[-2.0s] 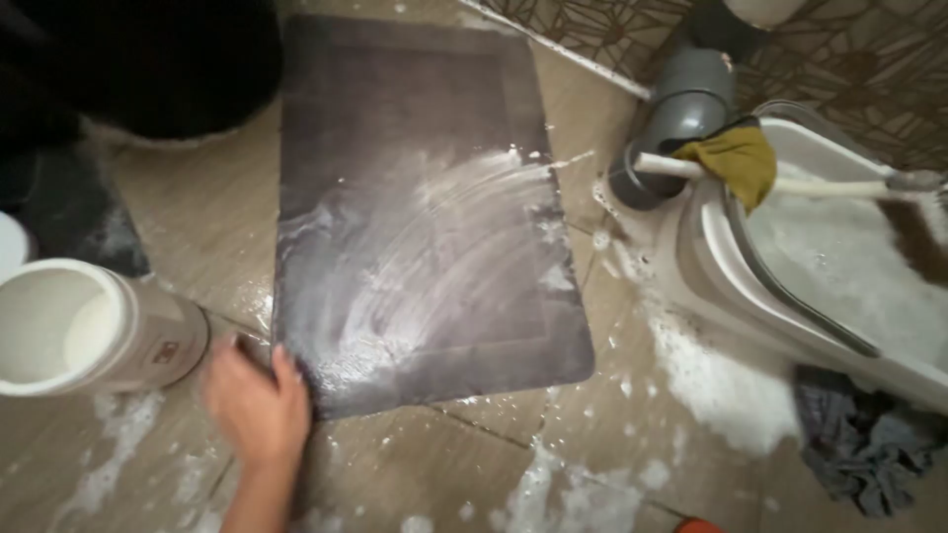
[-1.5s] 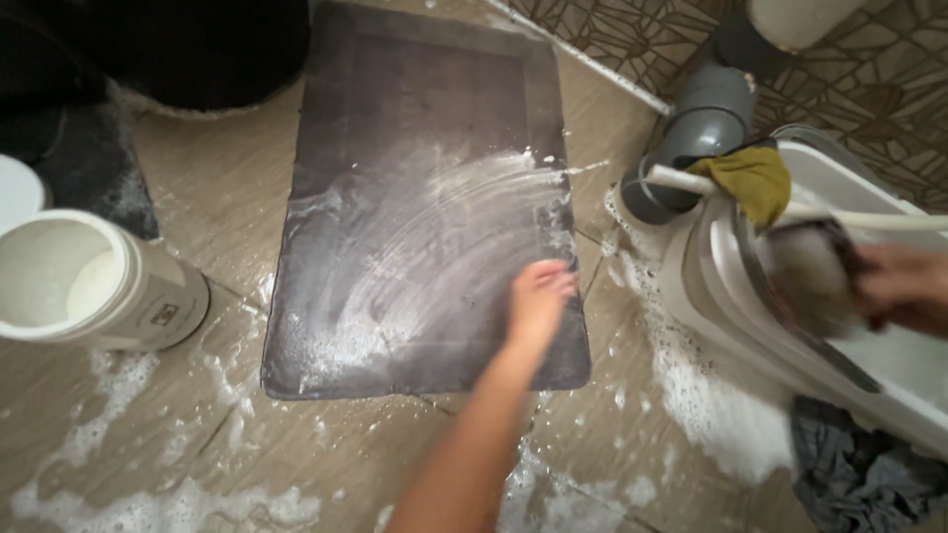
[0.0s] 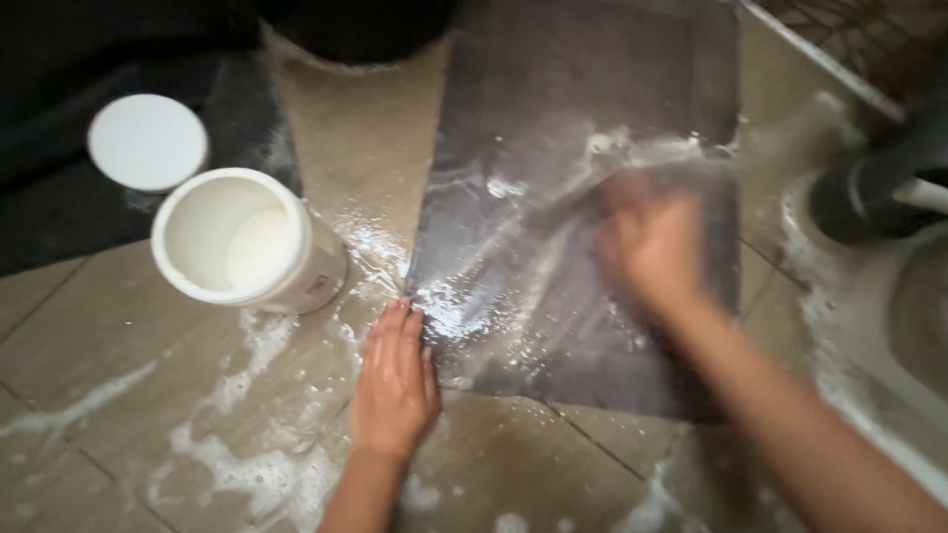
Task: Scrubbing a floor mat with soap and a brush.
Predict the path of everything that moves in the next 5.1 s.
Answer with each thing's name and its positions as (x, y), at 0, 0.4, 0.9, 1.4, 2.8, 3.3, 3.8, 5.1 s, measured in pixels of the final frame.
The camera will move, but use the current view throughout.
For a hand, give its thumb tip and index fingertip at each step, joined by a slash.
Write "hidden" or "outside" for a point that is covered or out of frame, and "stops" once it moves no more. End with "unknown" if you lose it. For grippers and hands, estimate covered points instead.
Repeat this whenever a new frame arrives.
dark scrub brush: (625, 200) (417, 309) (465, 328) (506, 336) (463, 303) (461, 250) (523, 223) (559, 315)
left hand: (419, 345)/(415, 307) (340, 351)/(316, 308) (380, 341)/(338, 303) (406, 347)/(372, 302) (458, 335)/(391, 266) (461, 345)/(419, 280) (455, 330)/(407, 258) (453, 330)/(409, 260)
right hand: (597, 213)/(597, 214) (435, 286)/(453, 282) (476, 358)/(470, 316) (500, 349)/(522, 323) (461, 294)/(465, 280) (486, 267)/(458, 240) (536, 226)/(537, 205) (606, 283)/(604, 252)

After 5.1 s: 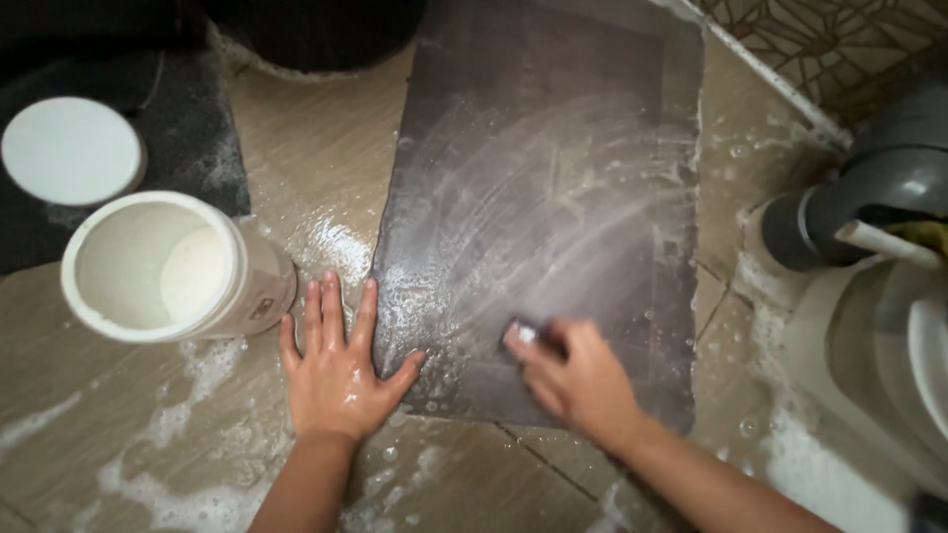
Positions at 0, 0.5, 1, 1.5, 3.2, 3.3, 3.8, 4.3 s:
dark scrub brush: (530, 339) (595, 356) (635, 297) (686, 201) (453, 236) (407, 286) (414, 262) (500, 167)
left hand: (418, 355)/(369, 280) (421, 354)/(370, 279) (423, 353)/(374, 280) (427, 351)/(376, 276) (425, 355)/(357, 280) (422, 359)/(352, 277) (427, 359)/(345, 274) (425, 355)/(339, 276)
right hand: (578, 306)/(577, 273) (580, 312)/(592, 315) (626, 292)/(628, 288) (657, 234)/(657, 210) (470, 234)/(515, 191) (420, 267)/(441, 245) (408, 250)/(422, 234) (480, 197)/(462, 183)

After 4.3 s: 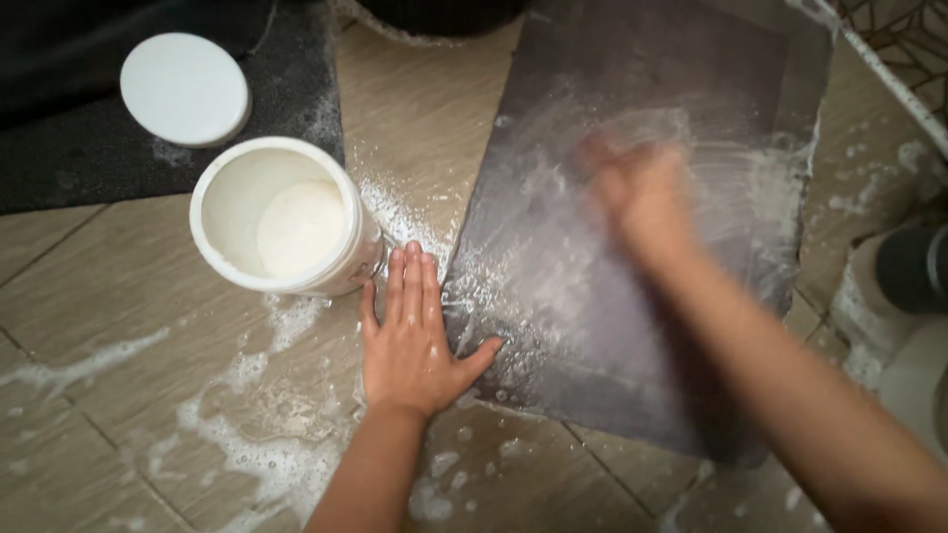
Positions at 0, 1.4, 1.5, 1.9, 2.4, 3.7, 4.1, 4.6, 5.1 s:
dark scrub brush: (607, 163) (536, 284) (656, 225) (509, 343) (419, 332) (824, 413) (771, 320) (810, 272) (796, 283)
left hand: (496, 343)/(423, 250) (493, 345)/(421, 253) (494, 343)/(419, 255) (435, 309)/(403, 250) (330, 362)/(301, 302) (378, 367)/(370, 318) (458, 373)/(402, 309) (465, 375)/(411, 309) (467, 370)/(412, 306)
right hand: (580, 191)/(563, 174) (551, 257)/(577, 254) (632, 219)/(647, 230) (522, 311)/(552, 308) (447, 335)/(489, 321) (752, 408)/(763, 373) (725, 336)/(738, 301) (777, 297)/(784, 275) (778, 322)/(779, 290)

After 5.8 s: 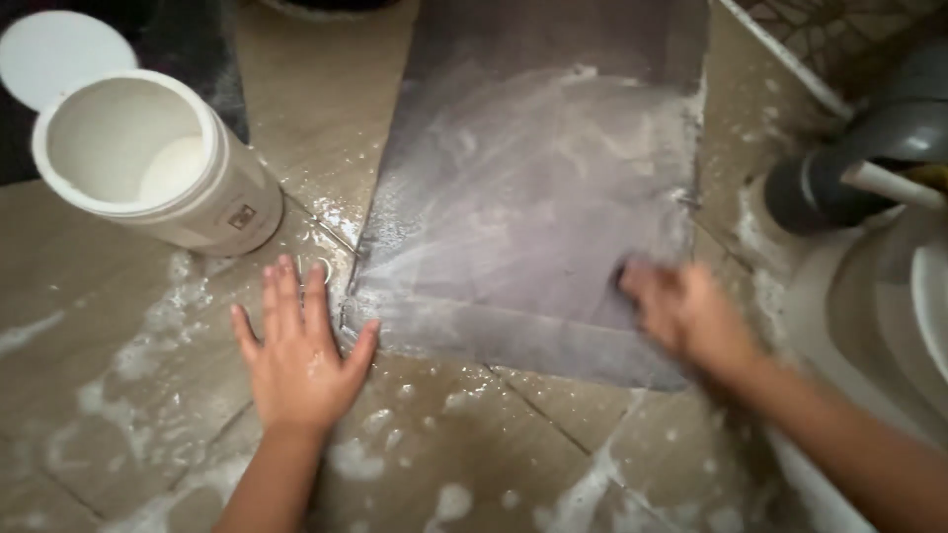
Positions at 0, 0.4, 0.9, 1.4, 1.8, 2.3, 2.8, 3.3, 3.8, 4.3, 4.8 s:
dark scrub brush: (637, 281) (608, 302) (635, 255) (667, 215) (597, 284) (548, 214) (503, 190) (364, 302) (356, 317) (411, 197) (405, 154)
left hand: (369, 320)/(308, 262) (371, 323)/(311, 267) (375, 321)/(315, 265) (373, 323)/(313, 266) (368, 324)/(310, 266) (272, 349)/(248, 292) (262, 346)/(233, 292) (257, 330)/(227, 277) (254, 338)/(228, 284) stops
right hand: (636, 268)/(637, 256) (614, 287)/(605, 281) (646, 261)/(642, 241) (645, 248)/(647, 220) (578, 320)/(568, 281) (511, 239)/(506, 219) (454, 222)/(462, 201) (359, 301)/(390, 258) (325, 291)/(366, 268) (397, 217)/(401, 188) (410, 183)/(394, 154)

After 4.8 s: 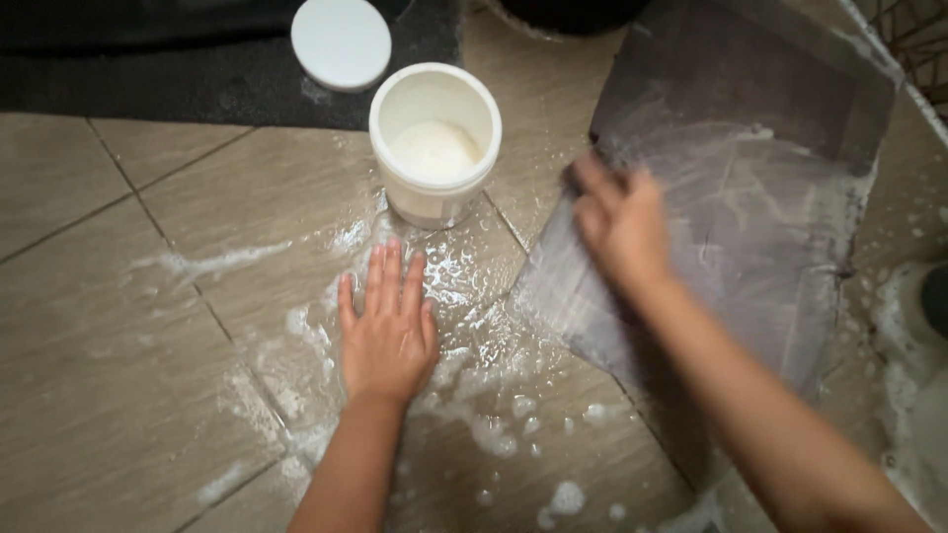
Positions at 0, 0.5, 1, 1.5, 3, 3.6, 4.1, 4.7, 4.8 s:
dark scrub brush: (595, 178) (539, 265) (544, 322) (552, 384) (929, 368) (874, 359) (720, 260) (809, 266) (775, 276)
white soap jar: (434, 144) (434, 144) (434, 144) (434, 144) (434, 175) (647, 271) (661, 276) (622, 235) (585, 210)
left hand: (427, 308)/(416, 256) (426, 307)/(416, 255) (426, 307)/(416, 255) (430, 308)/(415, 257) (457, 183)/(388, 129) (639, 334)/(625, 279) (678, 342)/(753, 202) (633, 280)/(598, 225) (593, 265)/(550, 224)
right hand: (594, 204)/(581, 176) (533, 252)/(545, 231) (544, 305)/(553, 283) (564, 416)/(553, 366) (862, 364)/(916, 361) (862, 380)/(899, 353) (696, 297)/(687, 263) (855, 274)/(842, 247) (783, 303)/(781, 285)

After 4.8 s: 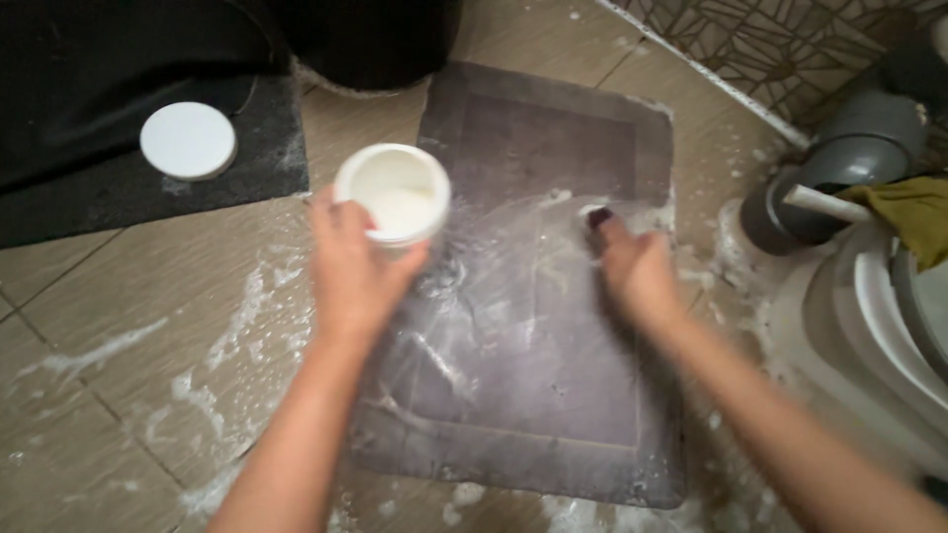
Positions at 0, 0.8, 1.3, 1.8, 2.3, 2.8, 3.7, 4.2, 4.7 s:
gray floor mat: (533, 274) (533, 274) (533, 274) (533, 274) (534, 266) (540, 257) (558, 248) (549, 245) (549, 245)
dark scrub brush: (601, 227) (626, 257) outside (823, 292) (549, 335) (512, 283) (452, 324) (507, 270) (545, 196)
white soap jar: (394, 207) (249, 216) stops
left hand: (420, 250)/(365, 224) (375, 249)/(307, 200) (546, 268)/(528, 222) (675, 302)/(683, 289) (459, 339)/(466, 317) (415, 339)/(414, 318) (395, 331)/(385, 294) (418, 331)/(388, 287) (435, 308)/(417, 247)
right hand: (610, 246)/(612, 233) (639, 228)/(634, 248) outside (899, 298)/(830, 279) (586, 360)/(564, 315) (531, 290)/(545, 275) (477, 320)/(453, 292) (526, 290)/(503, 263) (554, 211)/(548, 192)

